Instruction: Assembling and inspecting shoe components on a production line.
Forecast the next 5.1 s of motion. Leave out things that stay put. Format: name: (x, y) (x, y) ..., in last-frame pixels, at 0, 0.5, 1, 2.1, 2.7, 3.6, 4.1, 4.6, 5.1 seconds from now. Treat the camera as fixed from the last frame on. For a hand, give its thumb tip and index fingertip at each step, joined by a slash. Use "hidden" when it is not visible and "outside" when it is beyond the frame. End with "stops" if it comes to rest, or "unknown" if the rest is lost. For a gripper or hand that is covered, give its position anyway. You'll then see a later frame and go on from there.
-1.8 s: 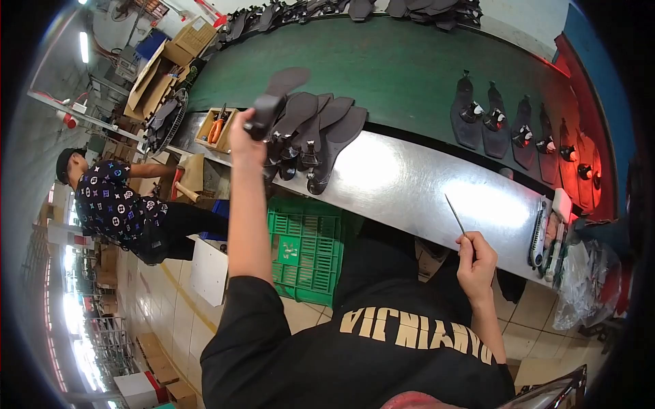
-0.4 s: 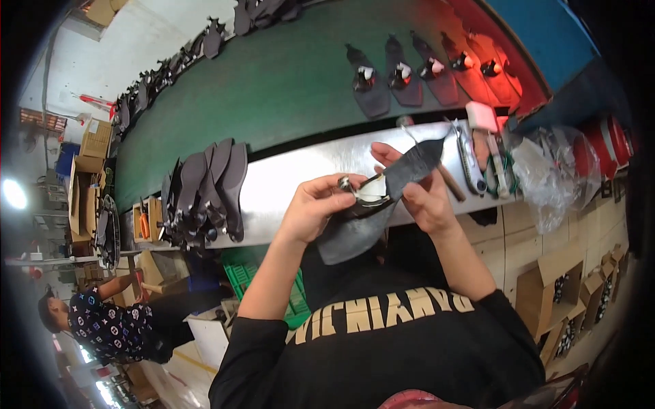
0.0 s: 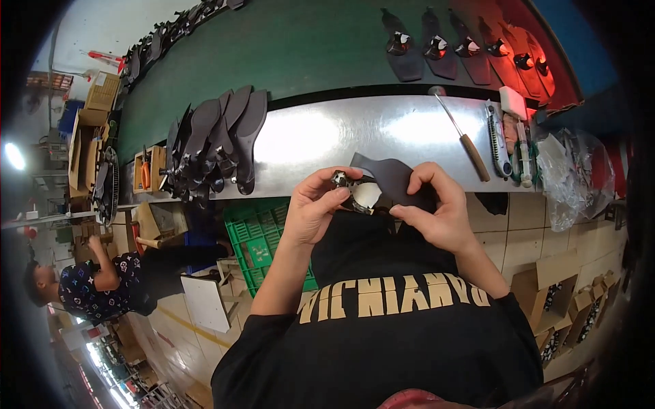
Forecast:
black shoe sole: (394, 182) (391, 205) (392, 205) (412, 217) (415, 214) (403, 214) (407, 214) (409, 221) (398, 218)
glossy black shoe heel: (358, 192) (346, 192) (347, 193) (370, 209) (373, 198) (364, 197) (362, 208) (363, 216) (358, 215)
left hand: (344, 192)/(349, 170) (343, 201)/(344, 175) (344, 202)/(344, 176) (348, 219)/(364, 199) (354, 206)/(368, 179) (349, 201)/(362, 180) (351, 196)/(367, 189) (366, 207)/(372, 203) (365, 201)/(368, 202)
right hand: (399, 211)/(416, 190) (394, 223)/(390, 187) (394, 222)/(389, 187) (393, 225)/(384, 196) (393, 216)/(386, 206) (380, 227)/(383, 214) (392, 213)/(400, 205) (388, 217)/(398, 207) (389, 209)/(387, 209)

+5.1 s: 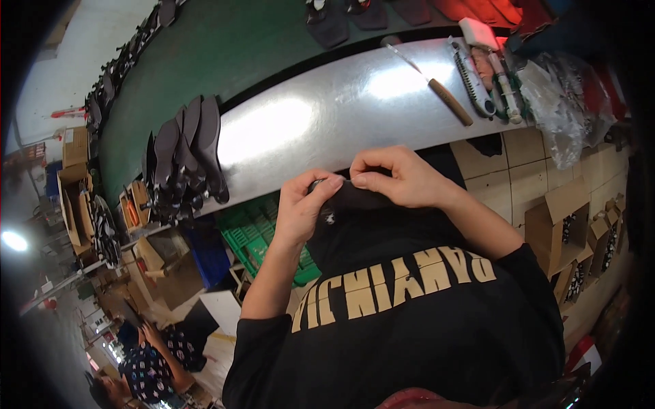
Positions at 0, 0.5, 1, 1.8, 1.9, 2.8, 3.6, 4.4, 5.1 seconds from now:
wooden-handled metal awl: (432, 83) (427, 92) (363, 174) (351, 177) (349, 178) (348, 180) (339, 165) (378, 135) (363, 177)
black shoe sole: (374, 192) (333, 122) (354, 119) (359, 141) (360, 141) (295, 125) (318, 116) (282, 131) (269, 161)
glossy black shoe heel: (327, 201) (303, 183) (327, 182) (295, 184) (296, 186) (328, 180) (334, 173) (343, 154) (353, 165)
left hand: (335, 182)/(340, 182) (294, 171)/(303, 155) (313, 152)/(330, 155) (236, 189)/(301, 166) (236, 190)/(303, 166) (265, 151)/(319, 144) (310, 138)/(340, 132) (318, 152)/(315, 122) (342, 176)/(310, 133)
right hand: (362, 185)/(360, 185) (427, 99)/(419, 83) (367, 180)/(350, 155) (364, 181)/(350, 176) (360, 182)/(352, 177) (353, 186)/(354, 183) (336, 189)/(320, 159) (378, 152)/(361, 117) (364, 180)/(342, 154)

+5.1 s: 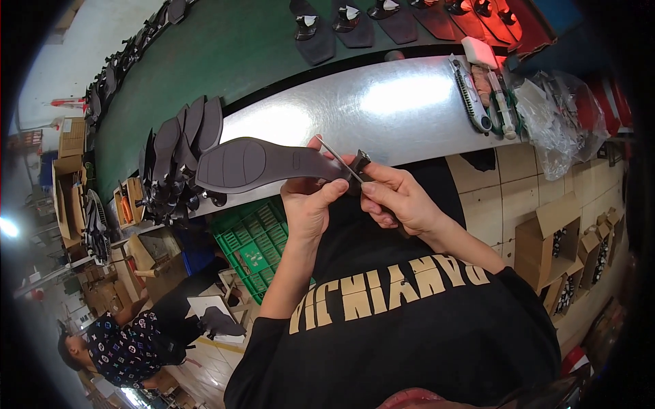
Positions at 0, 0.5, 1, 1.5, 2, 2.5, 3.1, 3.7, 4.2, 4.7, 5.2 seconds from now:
wooden-handled metal awl: (363, 184) (369, 187) (365, 184) (406, 142) (420, 120) (428, 93) (434, 103) stops
black shoe sole: (271, 164) (278, 149) (280, 148) (182, 142) (132, 187) hidden hidden hidden hidden hidden hidden
glossy black shoe heel: (355, 172) (351, 174) (350, 177) (219, 168) hidden hidden hidden hidden hidden hidden hidden
black shoe sole: (312, 33) (312, 33) (312, 33) (312, 33) (312, 33) (302, 32) (295, 36) (367, 168) (365, 182) (364, 184) (372, 185)
glossy black shoe heel: (306, 27) (306, 27) (306, 27) (306, 27) (306, 27) (293, 26) (280, 27) (322, 178) (312, 174) stops
left hand: (344, 182)/(315, 138) (335, 174)/(320, 144) (333, 173)/(321, 143) (202, 165)/(196, 144) (112, 197)/(104, 201) (303, 30)/(286, 28) (282, 43)/(273, 33) (314, 185)/(311, 159) (314, 183)/(307, 154) (316, 187)/(308, 158) (318, 192)/(310, 165)
right hand: (365, 187)/(345, 161) (365, 185)/(346, 168) (364, 188)/(344, 164) (405, 136)/(384, 121) (421, 119)/(408, 105) (432, 100)/(427, 81) (419, 113)/(410, 102) (368, 204)/(387, 172) (371, 204)/(360, 164) (368, 202)/(356, 164) (368, 204)/(355, 166)

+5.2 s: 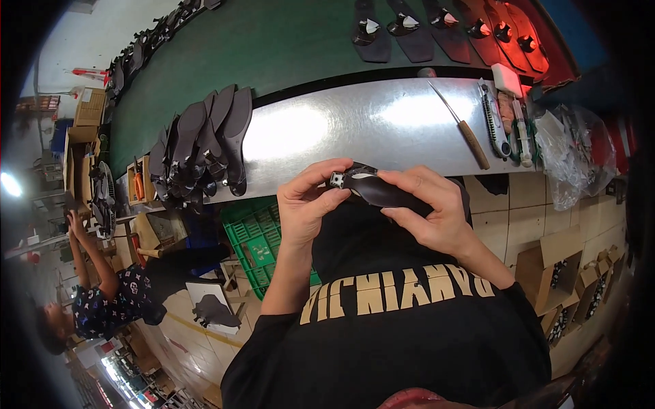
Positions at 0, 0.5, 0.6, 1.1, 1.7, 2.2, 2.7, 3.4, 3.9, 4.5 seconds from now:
wooden-handled metal awl: (461, 124) (461, 124) (461, 124) (461, 124) (461, 124) (461, 124) (461, 124) (461, 124) (425, 155) (373, 198)
black shoe sole: (399, 194) (417, 197) (417, 197) (411, 193) (413, 192) (400, 194) (407, 195) (411, 204) (383, 154) (365, 128)
glossy black shoe heel: (348, 180) (359, 187) (361, 187) (361, 182) (361, 184) (357, 182) (353, 192) (359, 207) (308, 185) (335, 182)
left hand: (345, 194)/(341, 167) (344, 207)/(349, 181) (344, 208)/(352, 182) (347, 192)/(355, 164) (354, 192)/(358, 164) (349, 185)/(352, 162) (343, 178)/(358, 165) (362, 195)/(369, 191) (300, 166)/(311, 158) (330, 161)/(342, 159)
right hand: (392, 212)/(385, 175) (390, 211)/(383, 180) (389, 211)/(383, 180) (388, 194)/(381, 167) (386, 207)/(377, 194) (379, 213)/(380, 198) (386, 195)/(387, 178) (385, 203)/(392, 194) (437, 118)/(438, 94) (375, 200)/(363, 166)

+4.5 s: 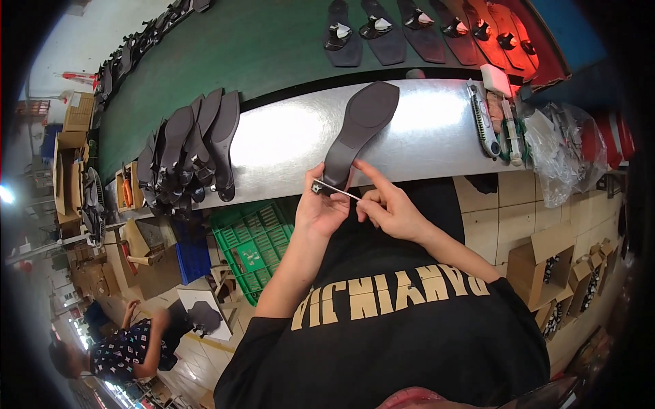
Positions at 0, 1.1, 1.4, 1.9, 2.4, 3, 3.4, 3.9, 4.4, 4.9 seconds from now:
wooden-handled metal awl: (363, 201) (362, 203) (354, 217) (360, 194) (340, 229) (403, 154) (442, 116) (458, 121) stops
black shoe sole: (355, 131) (375, 160) (384, 161) (305, 137) (309, 126) (151, 153) hidden hidden hidden hidden
glossy black shoe heel: (325, 186) (311, 199) (309, 201) (337, 192) (334, 182) (154, 189) hidden hidden hidden hidden
black shoe sole: (342, 37) (342, 37) (342, 37) (342, 37) (342, 37) (342, 37) (342, 37) (342, 37) (342, 37) (316, 35)
glossy black shoe heel: (337, 36) (337, 36) (337, 36) (337, 36) (337, 36) (337, 36) (337, 36) (330, 39) (274, 37) (323, 42)
left hand: (320, 165)/(332, 163) (259, 196)/(320, 183) (252, 193)/(315, 187) (296, 161)/(333, 165) (289, 150)/(328, 156) (135, 159)/(136, 162) (249, 76)/(241, 68) (328, 39)/(319, 35) (280, 41)/(273, 33) (326, 47)/(313, 41)
right hand: (366, 203)/(353, 169) (366, 208)/(354, 209) (361, 222)/(357, 218) (367, 200)/(369, 199) (346, 235)/(350, 233) (407, 158)/(406, 164) (448, 126)/(445, 113) (458, 131)/(462, 103) (429, 141)/(426, 119) (418, 159)/(411, 141)

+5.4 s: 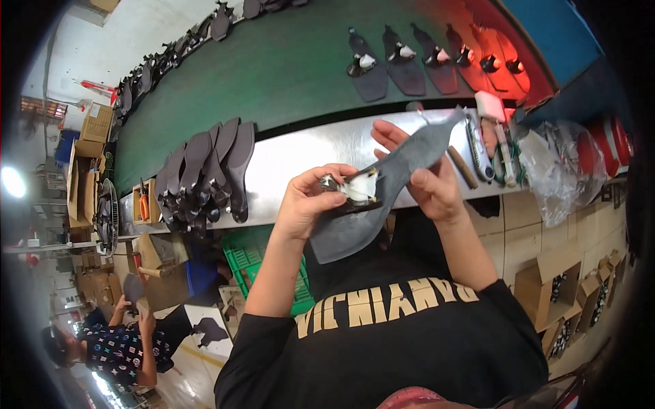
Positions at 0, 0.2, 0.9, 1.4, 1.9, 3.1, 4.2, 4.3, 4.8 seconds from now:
black shoe sole: (384, 189) (407, 187) (382, 213) (384, 215) (402, 228) (391, 228) (394, 230) (393, 232) (395, 236)
glossy black shoe heel: (350, 189) (345, 202) (336, 203) (340, 208) (352, 217) (356, 215) (349, 223) (348, 227) (349, 235)
left hand: (342, 199)/(341, 183) (338, 207)/(335, 189) (335, 212)/(334, 188) (338, 217)/(337, 194) (335, 233)/(345, 211) (348, 222)/(354, 198) (344, 210)/(357, 202) (344, 211)/(359, 207) (353, 223)/(361, 221)
right hand: (413, 173)/(397, 133) (399, 197)/(421, 179) (382, 229)/(376, 196) (381, 231)/(373, 201) (380, 234)/(369, 208) (375, 246)/(371, 229) (377, 230)/(383, 220) (375, 229)/(386, 223) (373, 234)/(382, 228)

